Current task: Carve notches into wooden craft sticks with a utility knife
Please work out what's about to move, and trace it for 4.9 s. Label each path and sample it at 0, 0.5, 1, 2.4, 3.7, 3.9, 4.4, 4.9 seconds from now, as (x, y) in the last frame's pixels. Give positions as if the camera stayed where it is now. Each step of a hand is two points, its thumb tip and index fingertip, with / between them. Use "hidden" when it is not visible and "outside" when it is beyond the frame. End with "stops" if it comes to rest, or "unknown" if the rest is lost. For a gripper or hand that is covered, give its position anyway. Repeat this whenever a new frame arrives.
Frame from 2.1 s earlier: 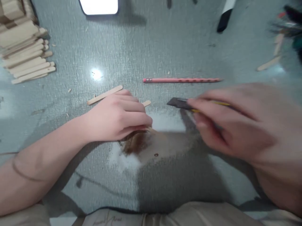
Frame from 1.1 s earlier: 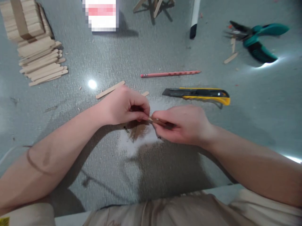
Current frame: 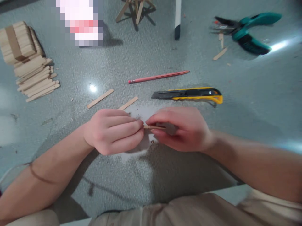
yellow and black utility knife: (189, 95) (189, 95) (189, 95) (189, 95) (198, 92) (196, 99) (229, 151) (184, 133)
notched wooden craft stick: (147, 127) (145, 126) (146, 125) (141, 127) (137, 124) (139, 117) (138, 117) (134, 119)
left hand: (141, 137)/(138, 136) (141, 139)/(137, 137) (139, 133)/(139, 131) (141, 120)/(138, 121) (138, 144)/(137, 137) (135, 134)/(135, 129) (139, 134)/(138, 124) (135, 130)/(136, 129)
right hand: (151, 130)/(147, 128) (157, 125)/(153, 129) (213, 91)/(204, 99) (218, 67)/(208, 65) (180, 101)/(191, 79) (182, 111)/(186, 81) (170, 145)/(180, 130) (156, 124)/(154, 116)

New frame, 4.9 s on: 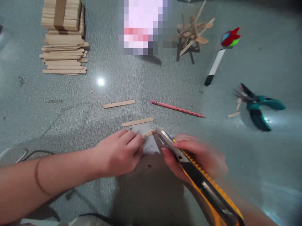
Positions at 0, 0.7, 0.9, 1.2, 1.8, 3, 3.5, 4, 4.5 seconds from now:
yellow and black utility knife: (194, 176) (192, 165) (188, 167) (186, 168) (180, 173) (184, 171) (181, 173) (185, 176) (185, 174)
right hand: (164, 150)/(170, 145) (162, 146)/(159, 138) (163, 149)/(157, 141) (162, 148)/(156, 143) (160, 151)/(152, 145) stops

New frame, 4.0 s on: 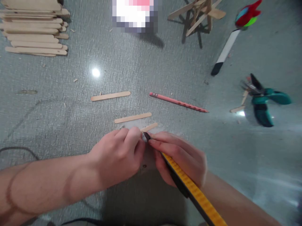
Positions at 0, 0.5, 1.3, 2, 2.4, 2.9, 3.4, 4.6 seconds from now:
yellow and black utility knife: (185, 182) (184, 179) (178, 179) (182, 176) (181, 176) (177, 175) stops
left hand: (139, 145)/(138, 142) (139, 145)/(139, 144) (140, 146)/(140, 143) (140, 147)/(139, 144) (141, 146)/(140, 144) (143, 146)/(140, 149) stops

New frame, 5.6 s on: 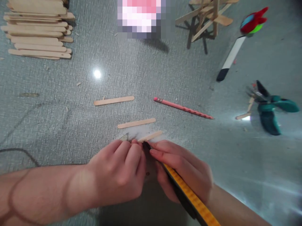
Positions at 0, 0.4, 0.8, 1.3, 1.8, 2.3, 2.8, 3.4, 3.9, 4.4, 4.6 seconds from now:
yellow and black utility knife: (182, 188) (180, 191) (179, 192) (180, 191) (181, 190) (179, 190) (182, 189) (182, 192) (236, 182) (250, 183) (257, 184)
notched wooden craft stick: (144, 139) (144, 139) (144, 139) (144, 139) (144, 139) (144, 139) (145, 139) (144, 139) (141, 148) (138, 157) (137, 154)
left hand: (144, 157)/(143, 148) (145, 158)/(142, 153) (145, 155)/(140, 158) (145, 156)/(142, 158) (147, 157)/(142, 156) (143, 158)/(141, 159) (145, 157)/(142, 159) (144, 157)/(141, 157) (151, 153)/(154, 146) (141, 150)/(148, 145) (137, 149)/(147, 146)
right hand: (158, 163)/(150, 156) (156, 166)/(147, 156) (156, 167)/(147, 157) (157, 167)/(149, 156) (156, 166)/(151, 155) (155, 168)/(147, 157) (156, 163)/(150, 155) (158, 166)/(151, 156) (189, 149)/(191, 141) unknown

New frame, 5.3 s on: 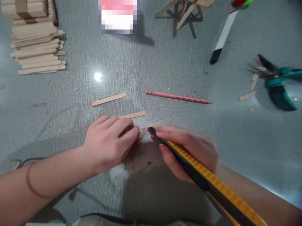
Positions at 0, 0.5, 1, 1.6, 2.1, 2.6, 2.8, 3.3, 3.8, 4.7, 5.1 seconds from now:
yellow and black utility knife: (201, 176) (185, 171) (181, 170) (171, 170) (188, 166) (184, 167) stops
left hand: (136, 135)/(135, 133) (139, 140)/(139, 139) (139, 139)/(139, 140) (141, 139)/(140, 139) (140, 140)/(139, 140) (143, 137)/(141, 141) (143, 137)/(140, 141) (142, 137)/(140, 139) (142, 137)/(139, 140) (143, 137)/(140, 142) (145, 138)/(140, 143)
right hand: (163, 144)/(156, 135) (157, 146)/(150, 138) (157, 147)/(148, 139) (154, 149)/(144, 139) (165, 146)/(157, 135) (162, 145)/(153, 135) (161, 145)/(152, 135) (162, 145)/(154, 136) (162, 144)/(153, 134) (162, 147)/(153, 136) (162, 148)/(152, 136)

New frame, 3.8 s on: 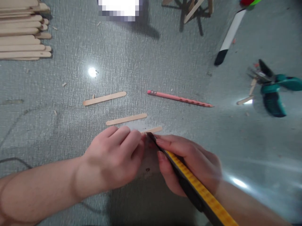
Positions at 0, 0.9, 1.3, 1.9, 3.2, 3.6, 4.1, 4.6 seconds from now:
yellow and black utility knife: (191, 181) (190, 183) (189, 181) (190, 184) (189, 182) (207, 184) (214, 183) (206, 184)
left hand: (142, 143)/(138, 145) (143, 143)/(138, 148) (144, 144)/(139, 149) (142, 143)/(137, 151) (143, 143)/(137, 149) (139, 148)/(139, 146) (135, 134)/(139, 138) unknown
right hand: (163, 151)/(155, 141) (163, 154)/(155, 143) (163, 155)/(155, 144) (161, 151)/(151, 145) (162, 153)/(153, 142) (171, 155)/(165, 144) (166, 154)/(160, 149) (161, 153)/(154, 149)

